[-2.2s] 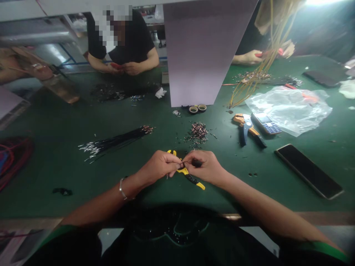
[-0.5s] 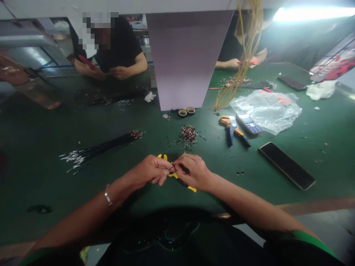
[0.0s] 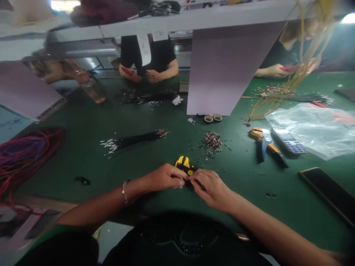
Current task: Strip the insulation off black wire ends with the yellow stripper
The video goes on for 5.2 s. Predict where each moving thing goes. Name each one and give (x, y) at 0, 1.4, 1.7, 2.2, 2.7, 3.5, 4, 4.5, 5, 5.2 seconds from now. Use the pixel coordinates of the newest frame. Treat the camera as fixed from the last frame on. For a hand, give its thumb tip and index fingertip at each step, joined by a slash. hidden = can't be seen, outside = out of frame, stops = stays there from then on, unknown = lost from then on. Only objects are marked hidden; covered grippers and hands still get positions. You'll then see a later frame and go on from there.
yellow and black wire stripper: (190, 174) (193, 176) (200, 169) (206, 165) (207, 164) (192, 180) (195, 181) stops
short black wire: (187, 178) (173, 159) (171, 157) (182, 154) (192, 153) (179, 164) (184, 167) (185, 168) (187, 173) (187, 173)
left hand: (185, 184)/(189, 187) (172, 158)/(175, 159) (171, 158)/(173, 159) (184, 157)/(184, 159) (192, 155)/(192, 158) (180, 164)/(182, 170) (182, 168)/(183, 171) (182, 169)/(181, 180) (183, 174)/(179, 184) (184, 174)/(180, 183)
right hand: (194, 182)/(189, 184) (195, 180)/(196, 174) (198, 170)/(198, 166) (211, 184)/(196, 163) (210, 183)/(199, 164) (197, 185)/(190, 173) (189, 170)/(186, 168) (190, 170)/(187, 172) (193, 174)/(191, 178) (193, 173)/(191, 179)

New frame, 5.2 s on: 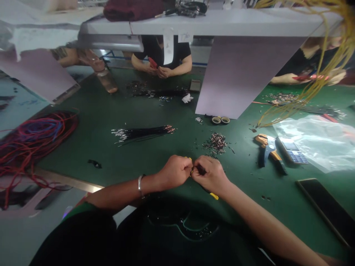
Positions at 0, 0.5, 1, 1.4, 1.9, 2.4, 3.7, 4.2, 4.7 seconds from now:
short black wire: (192, 168) (196, 164) (201, 157) (202, 151) (200, 144) (200, 146) (192, 135) (195, 141) (197, 143)
left hand: (190, 168)/(185, 175) (192, 162)/(192, 169) (196, 161)/(203, 160) (199, 156)/(206, 154) (205, 147)/(206, 150) (203, 149)/(203, 149) (194, 138)/(195, 138) (197, 142)/(198, 140) (199, 146)/(200, 143)
right hand: (198, 168)/(195, 173) (201, 165)/(199, 168) (199, 160)/(201, 160) (202, 154)/(203, 156) (197, 155)/(198, 158) (195, 158)/(199, 161) (215, 144)/(212, 142) (194, 155)/(195, 151) (198, 153)/(201, 155)

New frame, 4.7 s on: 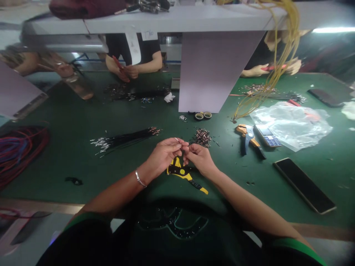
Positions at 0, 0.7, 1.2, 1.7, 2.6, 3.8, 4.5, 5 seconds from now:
yellow and black wire stripper: (186, 175) (186, 175) (186, 175) (186, 174) (187, 173) (203, 169) (203, 158) (198, 157)
short black wire: (181, 143) (182, 149) (181, 163) (175, 162) (165, 159) (176, 148) (183, 156) (186, 155)
left hand: (182, 146)/(183, 143) (176, 155)/(178, 152) (177, 167)/(177, 169) (227, 170)/(230, 170) (166, 162)/(166, 161) (177, 149)/(177, 151) (181, 157)/(181, 162) (182, 155)/(186, 160)
right hand: (183, 153)/(186, 155) (187, 152)/(190, 155) (183, 157)/(188, 160) outside/(58, 224) (190, 181)/(183, 165) (200, 185)/(191, 163) (200, 177)/(190, 159) (196, 174)/(187, 162)

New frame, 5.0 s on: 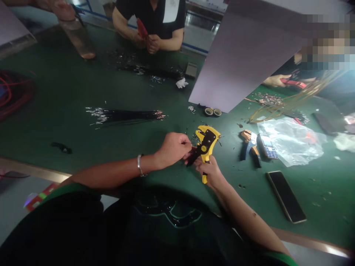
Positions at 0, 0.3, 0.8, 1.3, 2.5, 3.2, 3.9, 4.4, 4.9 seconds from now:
yellow and black wire stripper: (204, 151) (201, 152) (196, 152) (196, 152) (198, 149) (206, 152) (206, 158) stops
short black wire: (192, 146) (192, 145) (189, 149) (188, 152) (193, 146) (188, 134) (190, 137) stops
left hand: (188, 146)/(191, 151) (190, 146)/(192, 153) (190, 152)/(190, 158) (190, 152)/(193, 157) (194, 148)/(192, 154) (187, 136)/(188, 136) (188, 138)/(189, 138) stops
right hand: (197, 168)/(190, 154) (195, 165)/(191, 158) (195, 164)/(195, 146) (194, 163)/(195, 149) (196, 158)/(197, 158) (201, 165)/(196, 154) (202, 176)/(190, 161) (202, 177)/(191, 164) (202, 177)/(191, 165)

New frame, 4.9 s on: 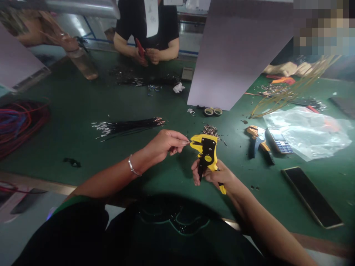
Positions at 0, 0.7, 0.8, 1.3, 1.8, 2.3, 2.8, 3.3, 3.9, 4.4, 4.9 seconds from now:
short black wire: (190, 142) (190, 143) (190, 143) (188, 142) (187, 142) (186, 135) (185, 135) (185, 139) stops
left hand: (188, 144)/(189, 143) (187, 145)/(189, 144) (187, 146)/(189, 144) (186, 144)/(188, 144) (184, 143)/(187, 144) (184, 138)/(187, 135) (186, 138)/(188, 132) (187, 137)/(187, 137) (187, 138)/(184, 140) stops
right hand: (206, 181)/(193, 169) (204, 180)/(196, 171) (203, 180)/(196, 172) (202, 180)/(200, 175) (201, 179)/(199, 174) (203, 177)/(200, 172) (208, 175)/(205, 171) (203, 180)/(200, 175) (200, 183)/(196, 177) (201, 178)/(198, 173) (203, 177)/(199, 171)

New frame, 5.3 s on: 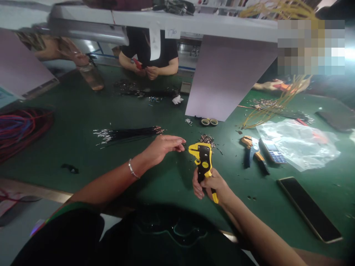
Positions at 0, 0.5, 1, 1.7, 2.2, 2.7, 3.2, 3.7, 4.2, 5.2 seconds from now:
yellow and black wire stripper: (206, 168) (200, 170) (199, 170) (196, 171) (195, 171) (195, 171) (193, 169) (194, 166) stops
short black wire: (183, 146) (174, 148) stops
left hand: (184, 141)/(186, 142) (168, 134)/(174, 136) (148, 155)/(144, 168) (136, 192)/(130, 204) (156, 222)/(153, 234) (230, 261)/outside (252, 232)/(247, 258) (241, 257)/(227, 263) (239, 257)/(224, 260) (240, 256)/(221, 253)
right hand: (201, 187)/(198, 181) (197, 189)/(193, 183) (196, 187)/(193, 182) (194, 189)/(191, 183) (193, 189)/(191, 183) (194, 187)/(192, 183) (192, 184)/(190, 181) stops

